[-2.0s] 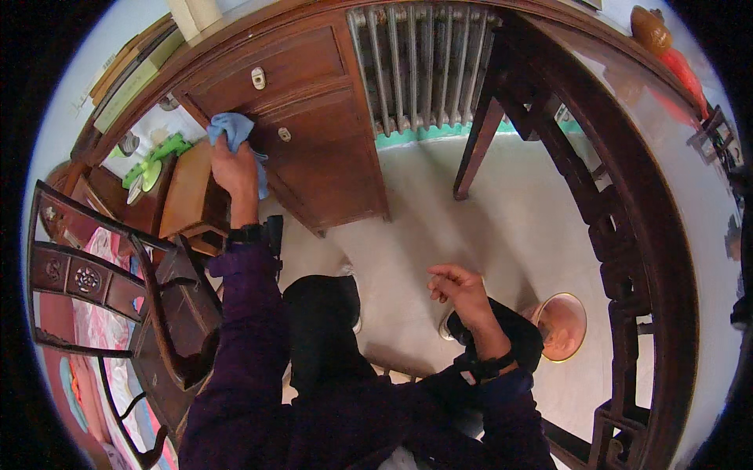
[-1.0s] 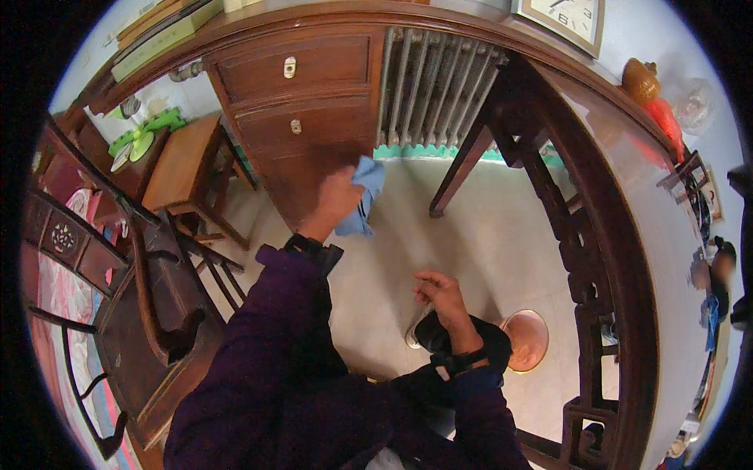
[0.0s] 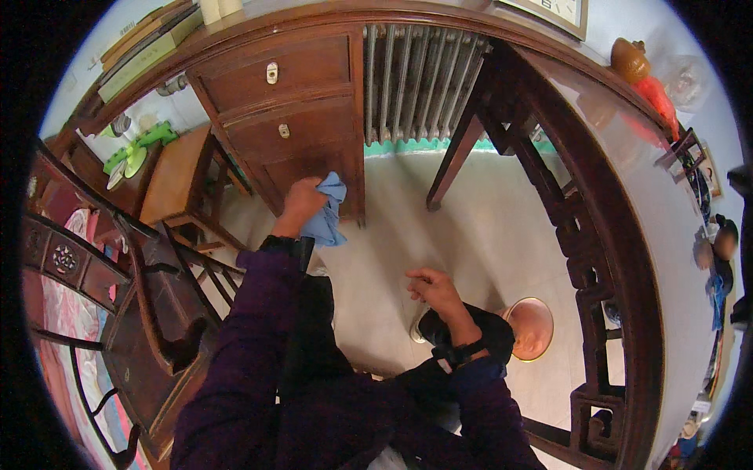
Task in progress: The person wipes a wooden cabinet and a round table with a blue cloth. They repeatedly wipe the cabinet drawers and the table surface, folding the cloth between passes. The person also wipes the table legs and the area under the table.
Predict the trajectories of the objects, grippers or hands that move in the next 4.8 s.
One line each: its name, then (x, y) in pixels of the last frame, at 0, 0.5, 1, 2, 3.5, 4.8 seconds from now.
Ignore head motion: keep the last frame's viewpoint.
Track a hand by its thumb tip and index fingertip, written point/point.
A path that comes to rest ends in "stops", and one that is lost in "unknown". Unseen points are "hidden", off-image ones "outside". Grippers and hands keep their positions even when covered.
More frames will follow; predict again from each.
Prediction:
blue cloth: (328, 208) (276, 209) (254, 184) (336, 184) (351, 206) (331, 182)
left hand: (324, 193)/(322, 184) (270, 190)/(269, 180) (242, 173)/(227, 171) (329, 177)/(318, 171) (347, 206)/(343, 191) (323, 167)/(314, 168)
right hand: (413, 283)/(408, 276) (412, 282)/(407, 277) (413, 284)/(407, 278) (411, 291)/(406, 284) (407, 289)/(402, 280) (399, 294)/(395, 286)

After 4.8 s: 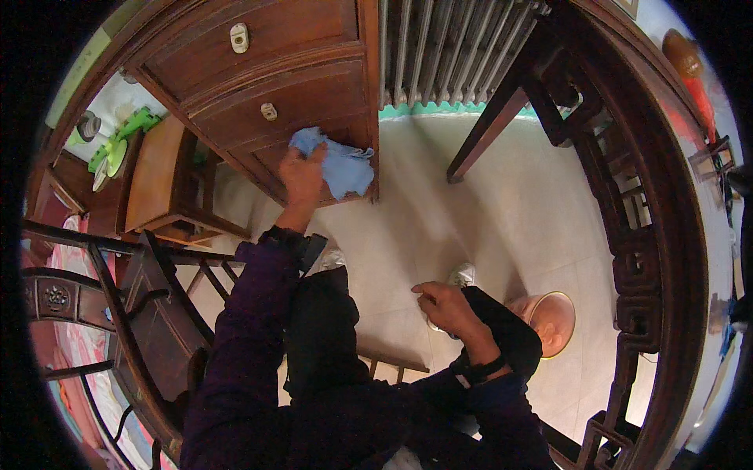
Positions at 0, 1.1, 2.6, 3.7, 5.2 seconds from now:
blue cloth: (338, 163) (298, 211) (254, 37) (88, 123) (157, 100)
left hand: (327, 146)/(316, 146) (283, 219)/(278, 206) (240, 13)/(210, 9) (91, 129)/(82, 120) (131, 72)/(115, 75)

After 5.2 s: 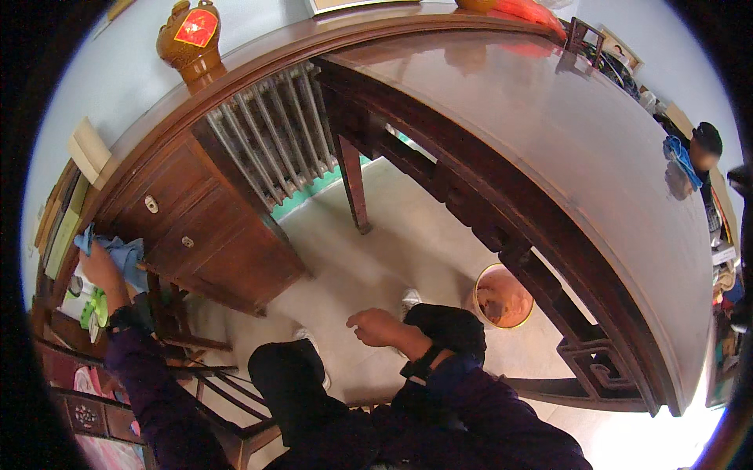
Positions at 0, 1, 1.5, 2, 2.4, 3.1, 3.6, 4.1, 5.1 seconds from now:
blue cloth: (120, 255) (336, 332) (342, 334) (340, 331) (353, 338) (346, 326) (349, 335) (333, 315) (339, 318)
left hand: (96, 237)/(85, 241) (327, 331)/(336, 318) (337, 330)/(343, 316) (333, 320)/(340, 313) (342, 331)/(346, 306) (327, 321)/(335, 307) (336, 323)/(337, 313) (312, 294)/(312, 284) (331, 313)/(335, 298)
right hand: (359, 332)/(351, 326) (349, 326)/(345, 313) (349, 326)/(347, 316) (346, 327)/(344, 302) (351, 330)/(344, 312) (347, 333)/(346, 322) (346, 337)/(346, 323) (346, 330)/(342, 313) (348, 307)/(347, 297)

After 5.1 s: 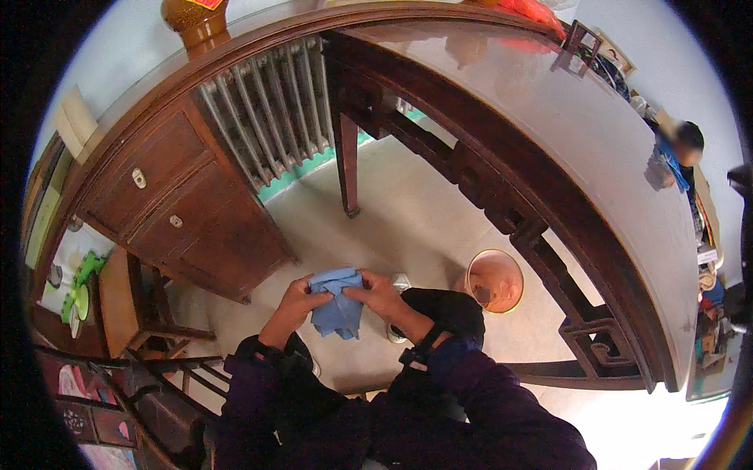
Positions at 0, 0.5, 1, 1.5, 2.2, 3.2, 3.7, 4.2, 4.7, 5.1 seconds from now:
blue cloth: (337, 302) (335, 313) (343, 307) (336, 296) (348, 275) (183, 118) (95, 248) (162, 163) (320, 60) (356, 24)
left hand: (330, 296)/(332, 281) (332, 302)/(333, 289) (339, 314)/(348, 298) (334, 298)/(339, 287) (355, 308)/(344, 273) (186, 123)/(168, 107) (76, 238)/(67, 247) (144, 140)/(125, 150) (324, 43)/(306, 36) (342, 41)/(345, 25)
right hand: (346, 291)/(343, 280) (343, 301)/(341, 291) (355, 280)/(352, 271) (343, 293)/(343, 284) (344, 291)/(350, 280) (359, 299)/(351, 290) (356, 301)/(348, 294) (345, 305)/(334, 298) (351, 291)/(343, 282) (351, 280)/(343, 274)

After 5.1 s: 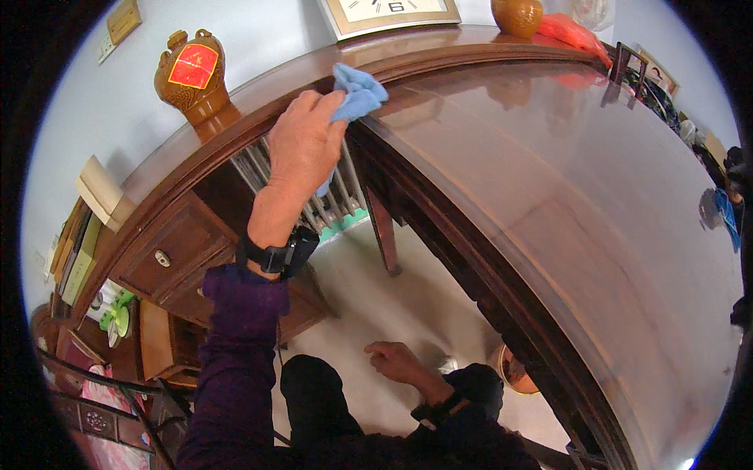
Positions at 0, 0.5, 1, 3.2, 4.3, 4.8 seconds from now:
blue cloth: (354, 96) (382, 86) (388, 83) (400, 369) (350, 266) (440, 217)
left hand: (341, 121)/(342, 100) (361, 95)/(375, 77) (375, 87)/(382, 74) (375, 362)/(380, 351) (320, 325)/(328, 317) (326, 333)/(333, 333)
right hand: (374, 358)/(368, 350) (371, 349)/(365, 343) (372, 351)/(367, 344) (397, 372)/(403, 347) (386, 295)/(370, 269) (472, 256)/(469, 241)

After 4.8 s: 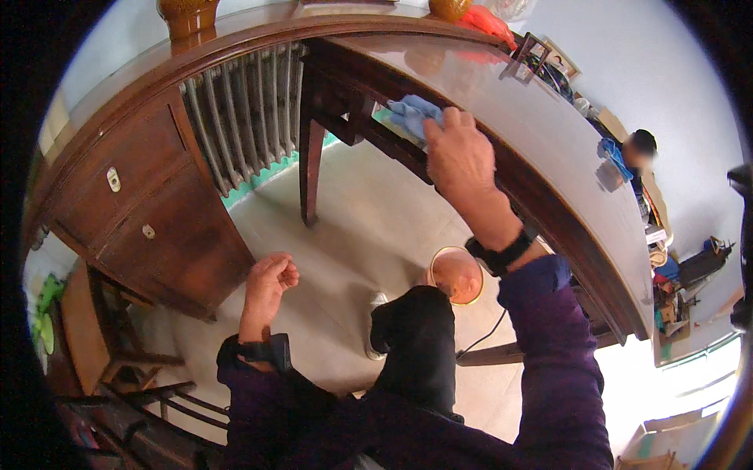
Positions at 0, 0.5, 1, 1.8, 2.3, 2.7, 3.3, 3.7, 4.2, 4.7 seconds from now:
blue cloth: (414, 116) (548, 230) (560, 298) (406, 146) (324, 143) (342, 169) (331, 162) (313, 217) (301, 197) (314, 231)
right hand: (438, 142)/(436, 133) (565, 263)/(564, 239) (566, 324)/(571, 309) (423, 176)/(417, 152) (337, 161)/(331, 144) (345, 155)/(350, 150) (328, 157)/(332, 146) (309, 212)/(309, 207) (303, 192)/(313, 191) (321, 241)/(319, 231)

